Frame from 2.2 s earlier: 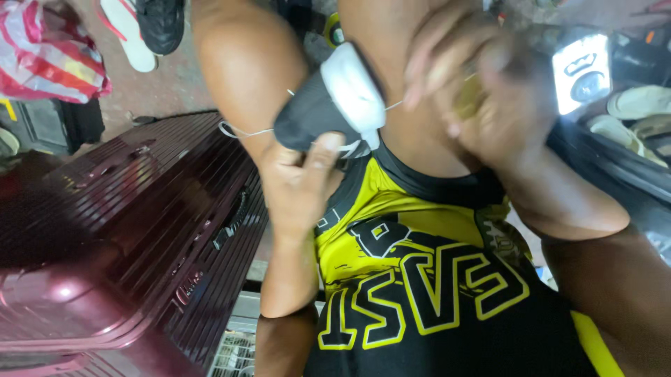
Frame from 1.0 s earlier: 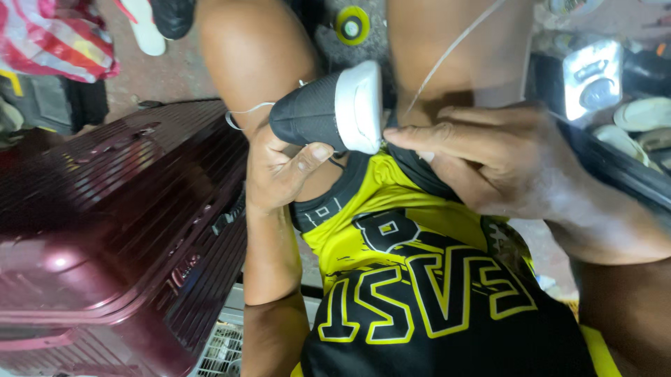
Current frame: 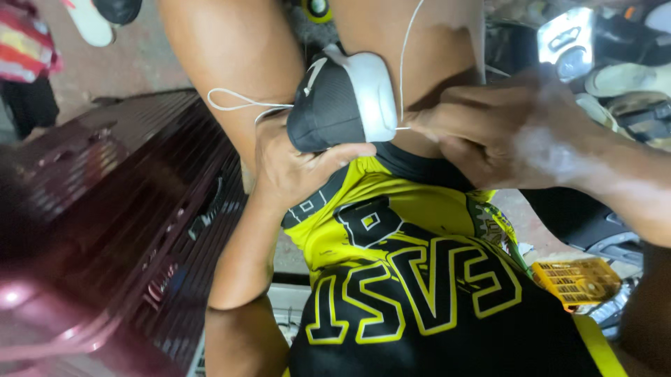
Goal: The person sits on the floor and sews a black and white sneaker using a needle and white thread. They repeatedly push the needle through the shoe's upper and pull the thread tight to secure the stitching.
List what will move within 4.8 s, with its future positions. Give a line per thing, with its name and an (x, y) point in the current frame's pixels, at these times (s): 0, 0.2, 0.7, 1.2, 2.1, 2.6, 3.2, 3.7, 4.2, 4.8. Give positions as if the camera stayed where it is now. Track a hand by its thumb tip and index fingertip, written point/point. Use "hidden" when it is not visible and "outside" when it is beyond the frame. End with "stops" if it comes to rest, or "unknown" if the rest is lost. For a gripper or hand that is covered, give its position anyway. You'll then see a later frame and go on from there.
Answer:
black and white sneaker: (342, 102) (338, 96) (327, 91) (378, 80) (370, 84) (352, 93) (352, 97) (353, 95) (354, 88) (344, 94)
brass-handled sewing awl needle: (435, 134) (431, 126) (423, 110) (499, 72) (482, 81) (452, 98) (453, 101) (444, 92) (436, 82) (472, 80)
white thread: (403, 58) (403, 58) (403, 58) (403, 58) (291, 148) (416, 37) (418, 36) (412, 34) (430, 83) (428, 80)
left hand: (372, 148)/(354, 126) (366, 144)/(352, 120) (337, 147)/(322, 124) (187, 159)/(160, 148) (258, 161)/(274, 150) (340, 120)/(342, 118) (345, 128)/(347, 122) (336, 130)/(335, 127) (342, 122)/(342, 121) (300, 131)/(308, 129)
right hand: (440, 133)/(413, 122) (432, 130)/(412, 120) (399, 114)/(405, 111) (456, 81)/(457, 73) (444, 89)/(442, 81) (427, 116)/(424, 100) (429, 118)/(424, 102) (444, 98)/(438, 96) (426, 100)/(469, 75) (477, 69)/(551, 52)

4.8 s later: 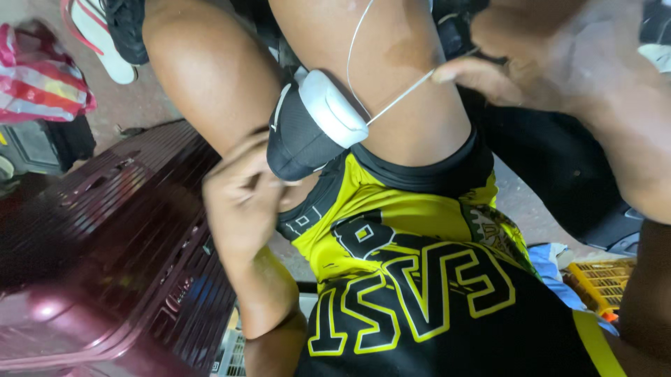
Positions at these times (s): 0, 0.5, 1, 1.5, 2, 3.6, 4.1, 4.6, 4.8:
black and white sneaker: (312, 124) (298, 129) (298, 129) (298, 129) (298, 129) (298, 129) (298, 129) (298, 129) (308, 133)
brass-handled sewing awl needle: (433, 99) (462, 95) (420, 127) (421, 121) (428, 120) hidden (406, 139) (423, 119) (411, 140)
white thread: (401, 98) (408, 110) (373, 140) (387, 128) (386, 130) (400, 123) (374, 142) (388, 129) (377, 133)
left hand: (279, 158)/(286, 155) (394, 139)/(387, 129) (351, 165)/(346, 147) (392, 147)/(383, 142) (392, 165)/(366, 136) (399, 178)/(345, 107) (399, 164)/(340, 84) (246, 176)/(257, 168) (300, 166)/(302, 156)
right hand: (447, 85)/(517, 62) (429, 119)/(494, 94) (400, 151)/(416, 128) (405, 137)/(420, 120) (422, 126)/(423, 108) unknown

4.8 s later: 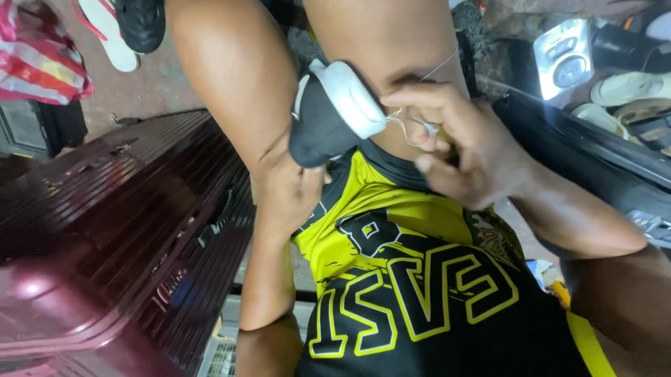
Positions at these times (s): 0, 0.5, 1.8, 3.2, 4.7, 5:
black and white sneaker: (333, 113) (318, 107) (328, 113) (328, 113) (298, 101) (329, 89)
brass-handled sewing awl needle: (432, 129) (395, 115) (436, 135) (434, 64) (391, 134) (409, 123)
white thread: (398, 120) (262, 156) (387, 120) (391, 126) (424, 60) (424, 60)
left hand: (317, 151)/(320, 141) (240, 163)/(232, 192) (293, 151)/(262, 176) (297, 148)/(257, 172) (285, 130)/(295, 106) (333, 127)/(335, 111)
right hand: (418, 153)/(397, 101) (343, 139)/(355, 85) (415, 184)/(398, 81) (398, 92)/(421, 116) (390, 136)/(363, 120) (427, 120)/(398, 108)

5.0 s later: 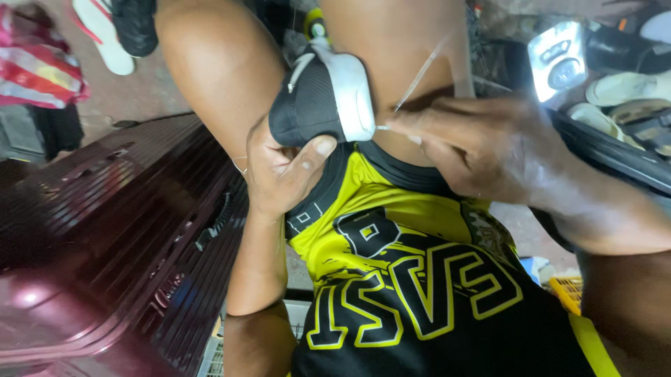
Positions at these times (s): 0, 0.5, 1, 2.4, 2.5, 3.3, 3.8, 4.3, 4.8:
black and white sneaker: (323, 99) (326, 96) (328, 95) (340, 96) (339, 96) (340, 98) (337, 100) (343, 104) (334, 101)
brass-handled sewing awl needle: (404, 132) (407, 126) (403, 125) (440, 98) (444, 99) (428, 107) (419, 115) (449, 112) (480, 108)
white thread: (419, 75) (419, 75) (419, 75) (293, 159) (301, 159) (451, 42) (441, 54) (442, 47) (415, 103)
left hand: (328, 136)/(330, 119) (346, 143)/(338, 120) (346, 145)/(340, 130) (269, 148)/(285, 152) (290, 137)/(303, 133) (335, 129)/(333, 136) (338, 130)/(336, 128) (338, 137)/(334, 135) (334, 144)/(324, 138)
right hand: (421, 129)/(392, 117) (414, 127)/(397, 119) (397, 125)/(395, 123) (406, 111)/(407, 104) (407, 113)/(405, 105) (409, 121)/(409, 109) (405, 129)/(409, 114) (413, 118)/(425, 103) (447, 93)/(513, 75)

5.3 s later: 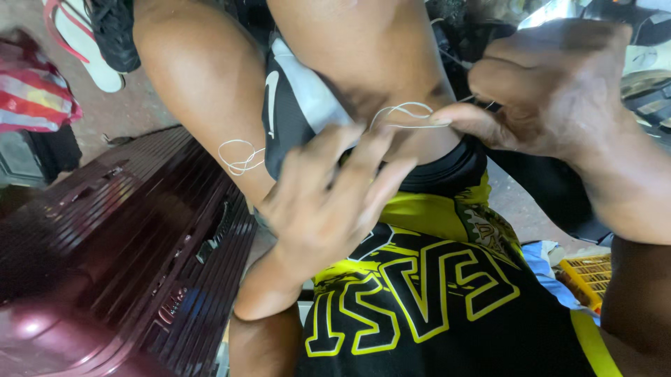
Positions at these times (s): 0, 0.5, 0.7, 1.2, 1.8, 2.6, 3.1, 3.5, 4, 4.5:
black and white sneaker: (299, 110) (299, 110) (299, 110) (299, 110) (299, 110) (299, 110) (299, 110) (299, 110) (286, 115) (300, 113)
brass-handled sewing awl needle: (488, 105) (482, 99) hidden hidden hidden hidden (416, 143) (418, 132) (374, 127) (389, 126)
white thread: (404, 115) (407, 110) (390, 127) (378, 146) (243, 152) (387, 91) (369, 144) (372, 135) (240, 174) (359, 128)
left hand: (393, 152)/(373, 128) (383, 120)/(382, 100) (371, 123)/(371, 114) (323, 142)/(321, 117) (388, 147)/(356, 74) (400, 185)/(333, 80) (401, 172)/(325, 81) (266, 171)/(238, 131) (215, 183)/(215, 210) (276, 171)/(265, 157)
right hand: (439, 118)/(508, 98) (432, 113)/(497, 93) (410, 171)/(423, 125) (401, 160)/(408, 151) (401, 134)/(396, 128) outside (433, 123)/(418, 99) (397, 159)/(388, 102) (328, 148)/(323, 90) (368, 166)/(359, 69)

